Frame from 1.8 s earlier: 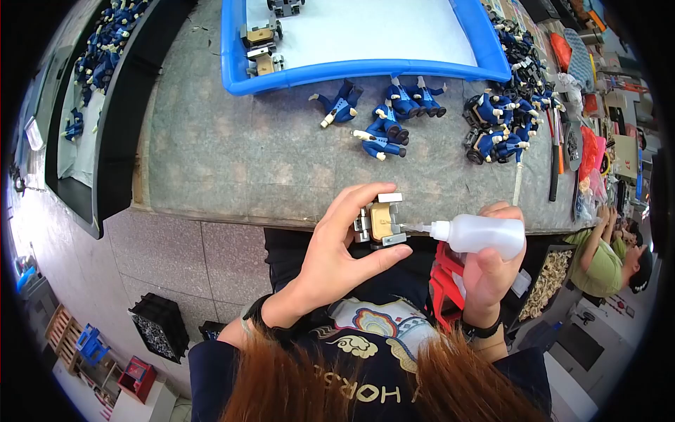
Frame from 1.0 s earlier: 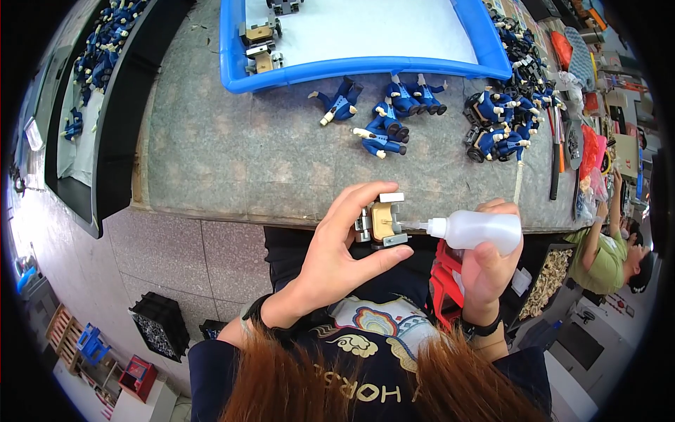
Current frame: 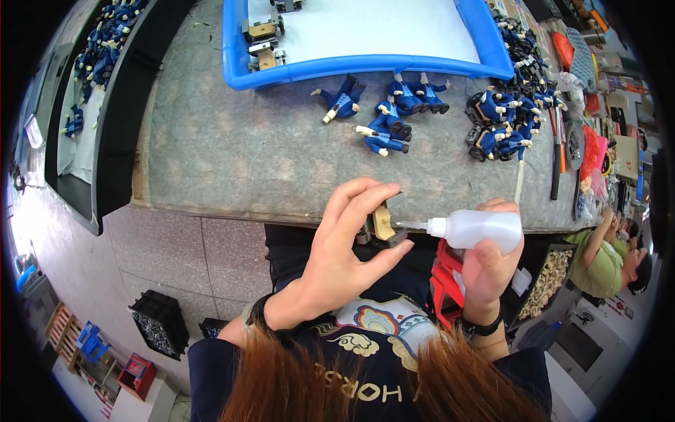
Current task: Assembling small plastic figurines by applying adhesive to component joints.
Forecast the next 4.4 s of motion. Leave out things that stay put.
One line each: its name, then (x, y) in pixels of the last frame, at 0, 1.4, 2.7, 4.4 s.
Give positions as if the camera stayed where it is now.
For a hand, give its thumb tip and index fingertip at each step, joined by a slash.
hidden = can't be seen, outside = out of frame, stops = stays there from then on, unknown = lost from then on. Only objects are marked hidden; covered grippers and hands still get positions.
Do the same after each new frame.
translucent white glue bottle: (477, 229) (482, 233) (502, 215) (502, 215)
toy wheelchair with tan seat: hidden hidden (318, 228) (399, 224)
headless blue-suited figurine: (429, 94) (429, 94) (408, 122) (423, 217)
right hand: (478, 247)/(490, 212) (488, 247)/(489, 214) (413, 120)/(415, 109) (448, 210)/(443, 204)

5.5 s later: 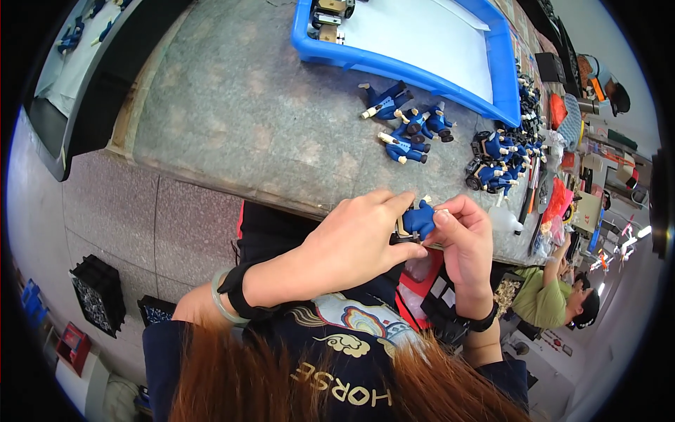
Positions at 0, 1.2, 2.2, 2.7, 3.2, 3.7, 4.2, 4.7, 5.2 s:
toy wheelchair with tan seat: (403, 231) (407, 243) (388, 212) (369, 245) (355, 254) (372, 228) (384, 226) (462, 152) (462, 158)
toy wheelchair with tan seat: (331, 6) (331, 6) (331, 6) (331, 6) (331, 6) (331, 6) (331, 6) (331, 6) (306, 6)
headless blue-suited figurine: (420, 220) (421, 235) (413, 209) (393, 241) (376, 249) (393, 217) (407, 219) (474, 149) (471, 149)
left hand: (416, 251)/(409, 195) (410, 204)/(410, 203) (416, 250)/(403, 157) (351, 152)/(387, 217) (345, 169)/(371, 229) (361, 166)/(384, 182) (392, 251)/(387, 186) (385, 156)/(389, 139) outside
right hand: (439, 213)/(439, 212) (417, 242)/(424, 222) (438, 235)/(452, 194) (402, 249)/(397, 243) (382, 259)/(395, 261) (413, 215)/(400, 221) (432, 220)/(425, 218) (473, 167)/(482, 155) (495, 219)/(515, 212)

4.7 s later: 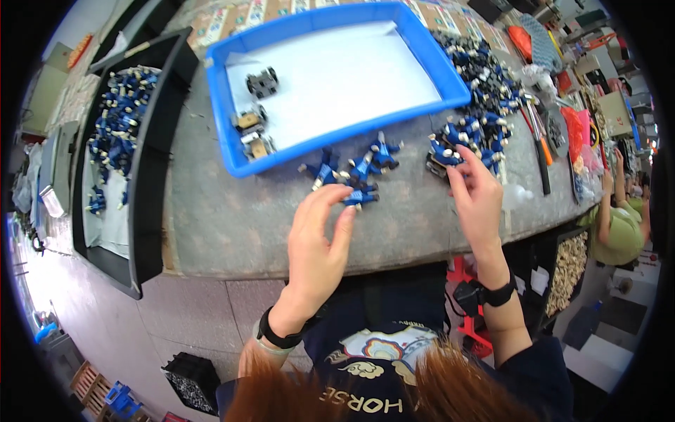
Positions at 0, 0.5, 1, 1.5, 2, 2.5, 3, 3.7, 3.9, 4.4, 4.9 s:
translucent white glue bottle: (515, 195) (515, 195) (507, 192) (525, 201) (491, 214) (441, 249) (455, 256) (440, 259) (440, 259) (438, 260) (454, 258)
toy wheelchair with tan seat: (249, 120) (254, 114) (314, 196) (317, 231) (313, 242) (345, 255) (360, 259) stops
left hand: (348, 210)/(345, 195) (243, 108)/(249, 95) (323, 205)/(322, 175) (329, 245)/(292, 220) (326, 248)/(295, 217) (364, 276)/(335, 228) (380, 282)/(359, 230) (387, 283)/(365, 236) unknown
right hand: (452, 171)/(456, 155) (499, 208)/(517, 191) (515, 191)/(534, 179) (520, 202)/(529, 187) (481, 224)/(495, 192) (437, 269)/(435, 230) (442, 281)/(462, 233) (428, 285)/(448, 239) (428, 284)/(449, 239) (428, 285)/(448, 240) (450, 279)/(462, 237)

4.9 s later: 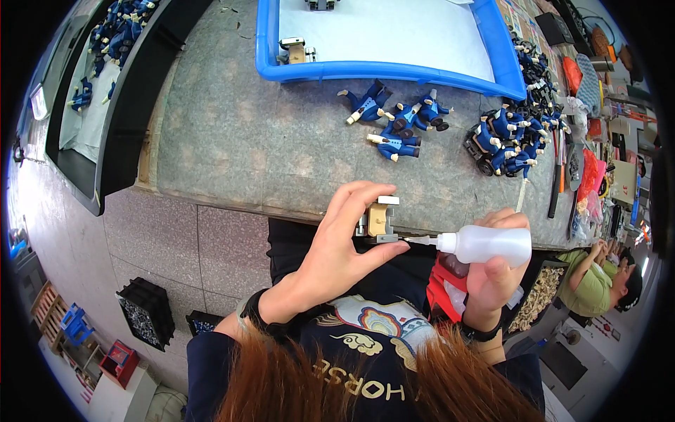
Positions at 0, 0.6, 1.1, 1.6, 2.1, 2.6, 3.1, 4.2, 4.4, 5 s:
translucent white glue bottle: (486, 245) (517, 236) (530, 201) stops
toy wheelchair with tan seat: (378, 219) (374, 216) (354, 193) (359, 209) (361, 198) (397, 220) (400, 230) (397, 231) (395, 232) (398, 226)
headless blue-suited figurine: (431, 110) (431, 110) (431, 110) (434, 113) (450, 149) (425, 211) (419, 219) (411, 221) stops
left hand: (396, 250)/(393, 190) (394, 243)/(388, 187) (376, 223)/(361, 160) (377, 237)/(367, 178) (382, 226)/(372, 171) (414, 243)/(410, 182) (418, 252)/(416, 190) (409, 249)/(409, 197) (407, 250)/(405, 196) (413, 246)/(404, 195)
right hand: (487, 266)/(497, 225) (526, 254)/(523, 221) (534, 208)/(547, 204) (437, 98)/(452, 105) (474, 147)/(466, 140) (454, 208)/(452, 195) (451, 214)/(447, 203) (440, 216)/(436, 208) (438, 214)/(433, 206) (444, 211)/(437, 205)

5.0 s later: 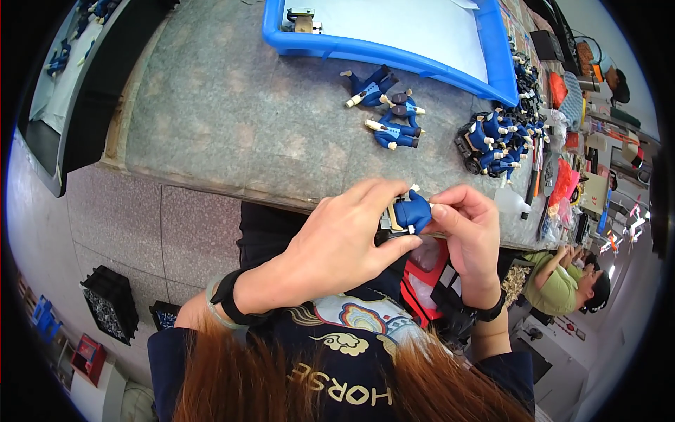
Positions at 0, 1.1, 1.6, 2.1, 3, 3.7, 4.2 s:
toy wheelchair with tan seat: (394, 218) (411, 225) (415, 238) (418, 246) (410, 231) (388, 252) (383, 272)
headless blue-suited figurine: (412, 212) (430, 220) (435, 230) (439, 236) (435, 225) (417, 242) (405, 262)
left hand: (409, 239)/(402, 187) (429, 253)/(418, 195) (428, 267)/(425, 207) (430, 276)/(430, 212) (428, 257)/(423, 202) (391, 150)/(430, 198) (392, 173)/(425, 218)
right hand: (440, 206)/(433, 199) (444, 233)/(442, 210) (445, 253)/(447, 225) (447, 259)/(448, 230) (440, 234)/(441, 215) (418, 250)/(419, 229) (403, 272)/(411, 252)

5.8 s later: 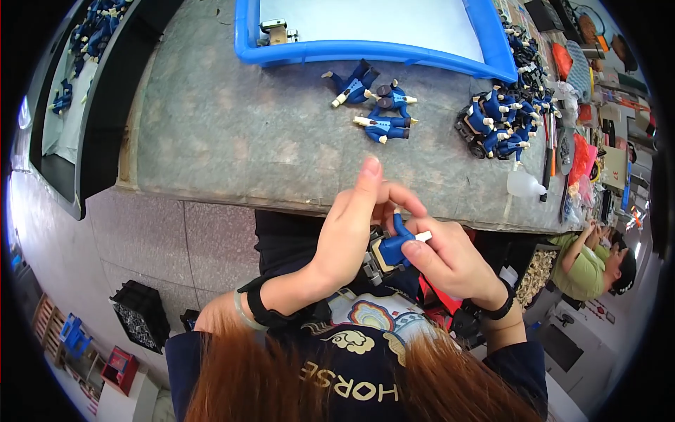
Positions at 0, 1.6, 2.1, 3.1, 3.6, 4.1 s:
toy wheelchair with tan seat: (381, 258) (403, 211) (403, 206) (458, 97) stops
toy wheelchair with tan seat: (276, 34) (276, 34) (276, 34) (276, 34) (280, 38) (343, 114)
headless blue-suited figurine: (397, 247) (408, 188) (409, 182) (459, 87) stops
left hand: (363, 156)/(413, 209) (380, 194)/(398, 163) (368, 177)/(402, 166) unknown
right hand: (401, 249)/(408, 247) (402, 230)/(427, 199) (398, 232)/(427, 194) (464, 148)/(491, 122) (520, 209)/(547, 206) (510, 185)/(540, 187)

